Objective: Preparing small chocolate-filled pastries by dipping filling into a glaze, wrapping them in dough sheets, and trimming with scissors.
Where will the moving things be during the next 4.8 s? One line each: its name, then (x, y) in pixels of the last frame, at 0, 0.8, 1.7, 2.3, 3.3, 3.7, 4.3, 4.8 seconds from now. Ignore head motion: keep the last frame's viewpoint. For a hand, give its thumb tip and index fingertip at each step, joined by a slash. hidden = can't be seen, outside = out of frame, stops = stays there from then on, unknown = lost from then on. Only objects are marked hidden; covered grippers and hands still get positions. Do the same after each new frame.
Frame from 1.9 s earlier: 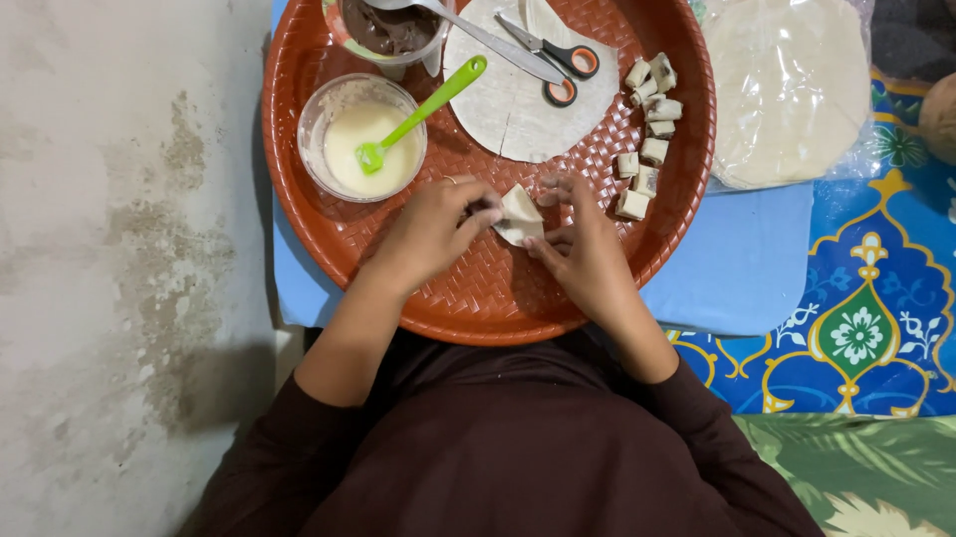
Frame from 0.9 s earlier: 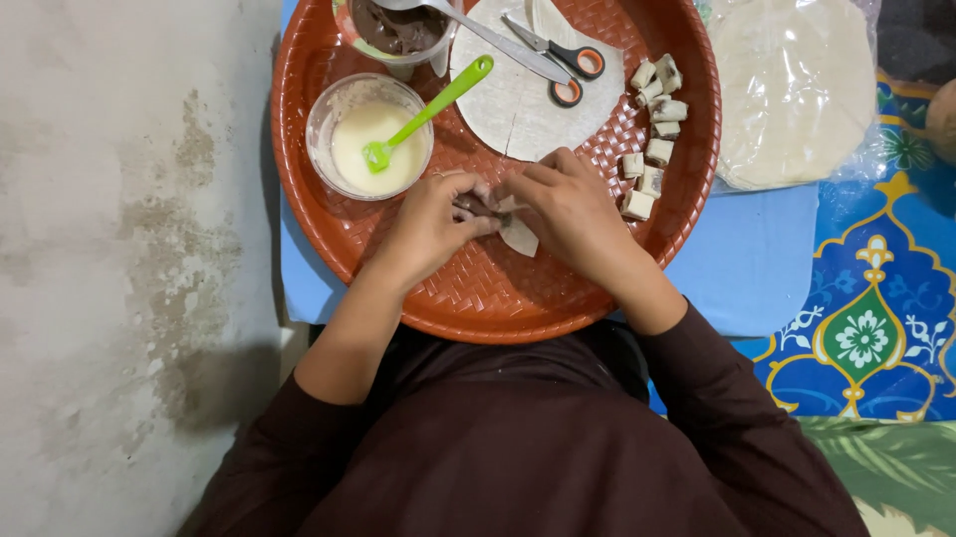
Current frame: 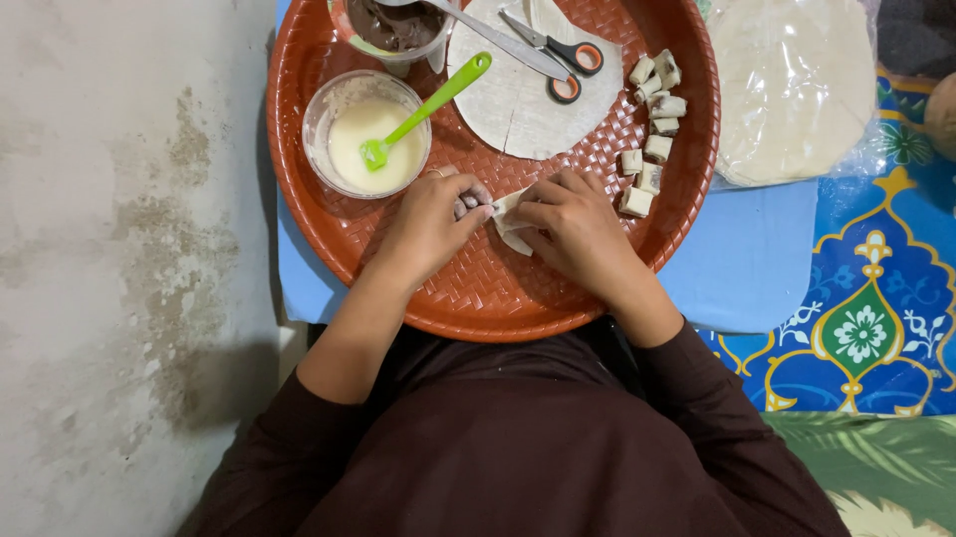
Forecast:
left hand: (483, 213)/(483, 203) (487, 214)/(484, 205) (484, 213)/(486, 193) (484, 210)/(486, 196) (473, 222)/(482, 219) (478, 224)/(483, 214) (491, 221)/(505, 211) (489, 213)/(501, 203)
right hand: (522, 233)/(523, 225) (522, 169)/(516, 154) (537, 194)/(538, 174) (553, 202)/(551, 185) (546, 212)/(562, 197) (554, 210)/(553, 204) (535, 214)/(534, 200) (537, 214)/(529, 192)

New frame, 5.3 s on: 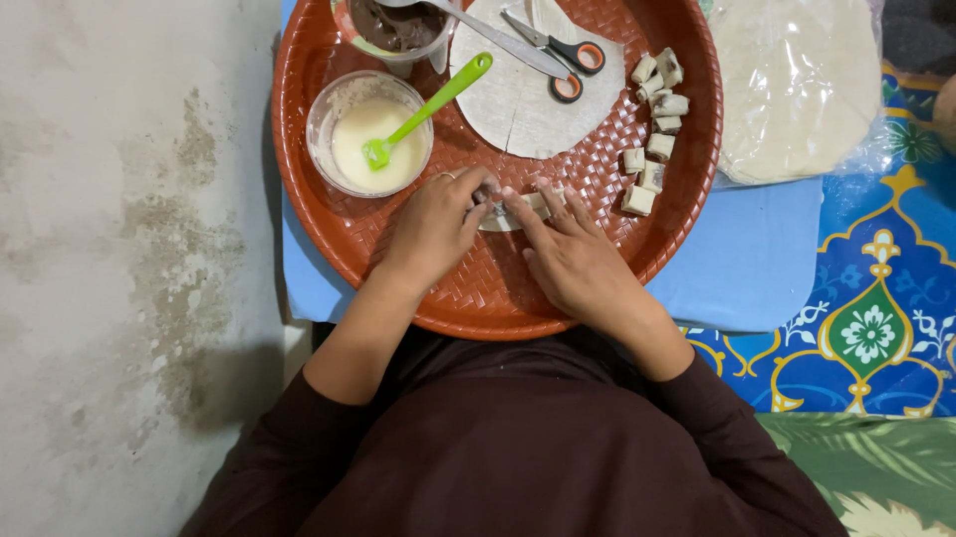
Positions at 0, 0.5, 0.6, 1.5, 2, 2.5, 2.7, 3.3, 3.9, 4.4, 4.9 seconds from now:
small chocolate-filled dough wrapper: (511, 213) (510, 217) (509, 217) (522, 213) (521, 213) (521, 211) (522, 214) (529, 217) (530, 218) (531, 220) (524, 216)
left hand: (481, 212)/(495, 185) (479, 216)/(490, 192) (479, 216)/(491, 195) (481, 224)/(493, 217) (493, 226)/(497, 195) (493, 226)/(499, 200) (491, 227)/(500, 211) (475, 230)/(500, 224) (473, 239)/(492, 236) (504, 234)/(508, 237) (492, 234)/(499, 235)
right hand: (533, 254)/(518, 200) (535, 252)/(509, 192) (539, 250)/(512, 190) (577, 248)/(543, 185) (547, 217)/(539, 198) (543, 212)/(544, 197) (551, 213)/(550, 200) (574, 211)/(569, 215) (582, 215)/(573, 219) (563, 235)/(535, 195) (510, 299)/(524, 212)

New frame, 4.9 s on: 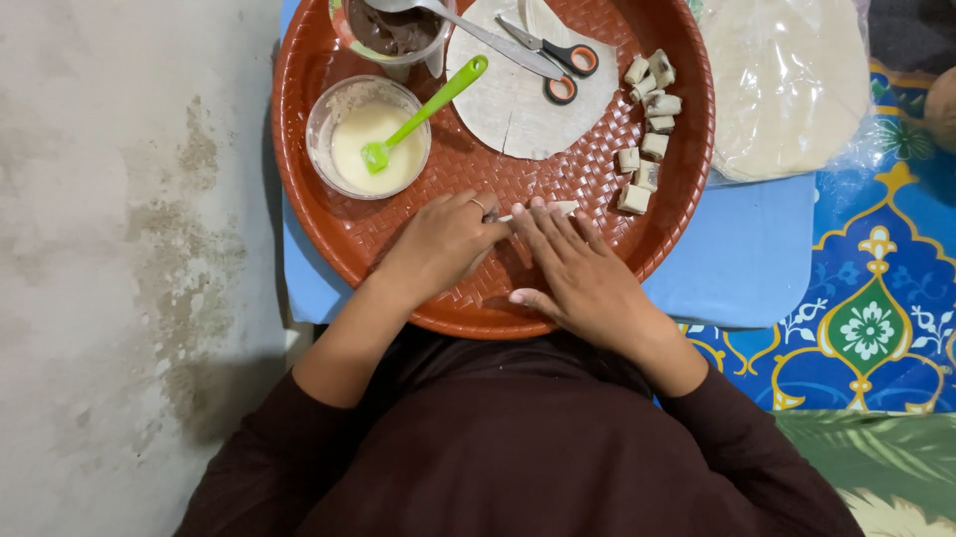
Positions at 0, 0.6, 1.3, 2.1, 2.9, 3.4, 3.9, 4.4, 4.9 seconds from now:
small chocolate-filled dough wrapper: (520, 215) (522, 221) (516, 207) (534, 199) (526, 207) (395, 178) (435, 169) (529, 182) (536, 180)
clear plastic cup of pale glaze: (367, 137) (367, 137) (367, 137) (367, 137) (367, 137) (360, 135) (447, 165) (511, 183) (511, 183)
green silicone pastry brush: (426, 112) (426, 112) (426, 112) (426, 112) (426, 112) (419, 109) (509, 146) (576, 162) (576, 162)
left hand: (489, 234)/(496, 235) (503, 232)/(513, 203) (516, 217)/(507, 195) (528, 222)/(514, 166) (521, 228)/(541, 196) (405, 203)/(405, 167) (442, 195)/(437, 159) (534, 197)/(534, 156) (536, 197)/(542, 159)
right hand: (507, 298)/(520, 212) (541, 234)/(536, 207) (540, 198)/(538, 207) (546, 182)/(569, 136) (567, 139)/(570, 118) (412, 135)/(423, 131) (509, 174)/(515, 140) (572, 207)/(583, 204) (551, 219)/(538, 221)

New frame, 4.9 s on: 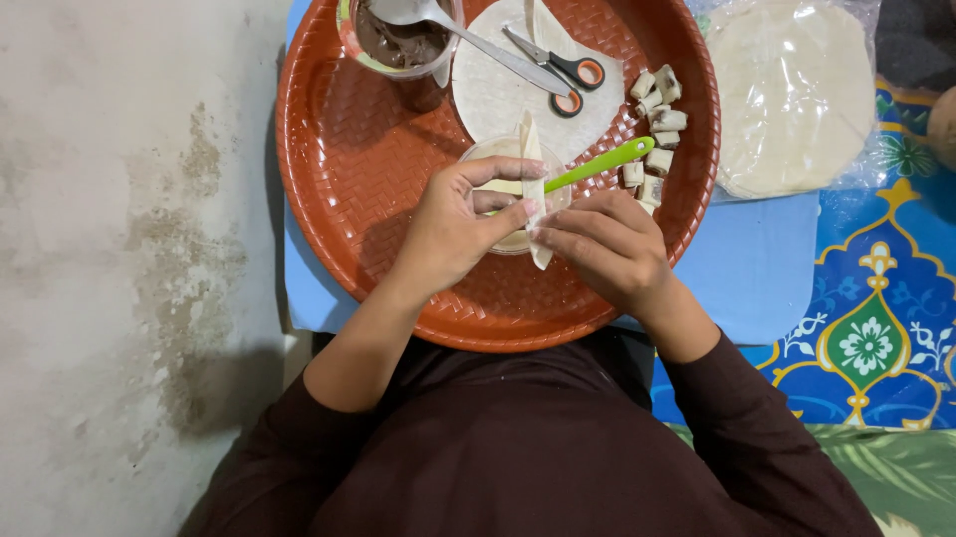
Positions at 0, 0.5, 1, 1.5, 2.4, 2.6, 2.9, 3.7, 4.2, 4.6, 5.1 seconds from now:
small chocolate-filled dough wrapper: (535, 191) (540, 198) (547, 205) (546, 203) (546, 204) (550, 205) (551, 201) stops
left hand: (535, 207)/(540, 171) (519, 215)/(544, 188) (538, 219)/(549, 195) (538, 211)/(551, 189) (543, 218)/(549, 173) (544, 221)/(552, 180) (542, 217)/(552, 179) (551, 212)/(560, 192) (538, 210)/(545, 171) (535, 195)/(550, 176) (535, 199)/(555, 183)
right hand: (549, 230)/(536, 232) (540, 222)/(581, 177) (543, 230)/(589, 177) (543, 232)/(585, 181) (557, 232)/(561, 229) (553, 235)/(548, 241) (562, 224)/(546, 232) (555, 225)/(613, 172) (549, 237)/(547, 237) (561, 221)/(570, 210) (548, 214)/(566, 205)

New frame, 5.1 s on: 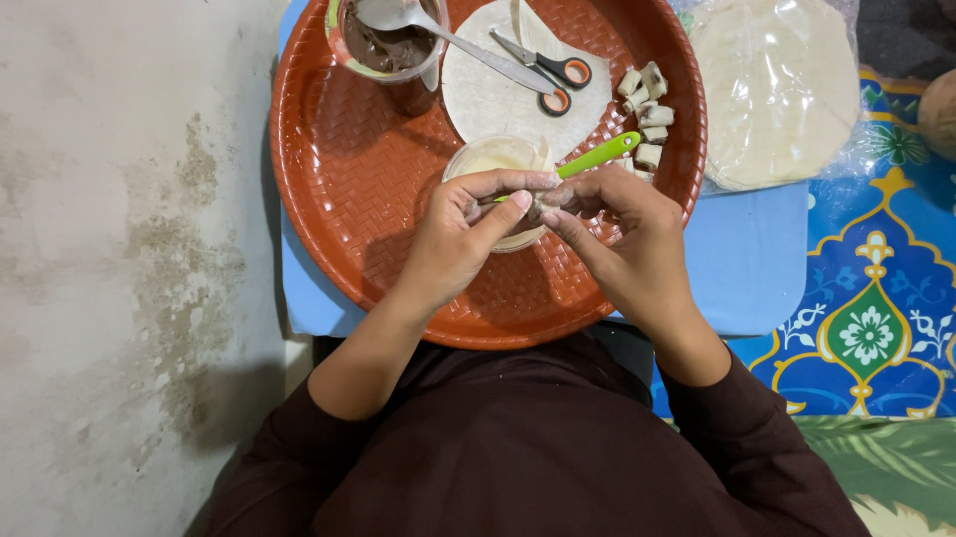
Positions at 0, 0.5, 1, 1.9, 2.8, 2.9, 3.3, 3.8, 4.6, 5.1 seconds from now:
small chocolate-filled dough wrapper: (544, 194) (547, 193) (546, 191) (450, 187) (490, 220) (488, 217) (492, 202) (508, 181) (517, 182) (522, 189)
green silicone pastry brush: (565, 172) (565, 172) (565, 172) (536, 190) (593, 168) (598, 166) (569, 165) (561, 166) stops
left hand: (526, 197)/(545, 180) (521, 197)/(545, 184) (528, 202)/(540, 180) (446, 215)/(422, 147) (482, 228)/(465, 145) (478, 229)/(463, 145) (473, 221)/(457, 142) (495, 201)/(469, 146) (503, 190)/(483, 141) (506, 184)/(492, 164)
right hand: (539, 211)/(557, 202) (549, 207)/(552, 203) (542, 214)/(542, 207) (542, 188)/(539, 189) (655, 134)/(647, 134) (659, 136)/(649, 132) (594, 146)/(646, 106) (518, 205)/(506, 204) (537, 200)/(519, 206) (535, 211)/(525, 219)

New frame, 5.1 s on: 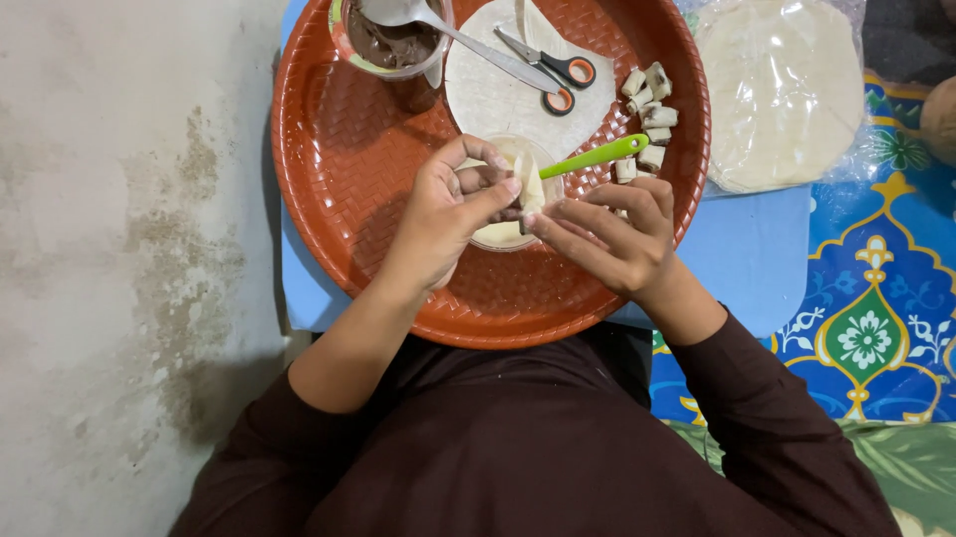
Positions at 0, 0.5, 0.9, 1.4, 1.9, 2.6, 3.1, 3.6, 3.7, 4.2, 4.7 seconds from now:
small chocolate-filled dough wrapper: (530, 188) (533, 199) (534, 201) (533, 206) (533, 197) (533, 201) (532, 197) (536, 217) (538, 217) (541, 197) (536, 185)
left hand: (514, 182)/(500, 162) (524, 184)/(548, 165) (522, 186)/(531, 178) (532, 195)/(529, 182) (532, 189)/(514, 151) (519, 192)/(513, 145) (512, 193)/(514, 140) (538, 227)/(521, 146) (537, 221)/(523, 146) (527, 198)/(516, 142) (533, 201)/(491, 127)
right hand: (543, 210)/(533, 218) (545, 215)/(531, 221) (550, 216)/(537, 222) (541, 217)/(541, 215) (545, 214)/(546, 207) (543, 211)/(542, 203) (548, 211)/(539, 206) (543, 223)/(548, 212) (543, 220)/(549, 209) (537, 214)/(542, 172) (543, 196)/(561, 170)

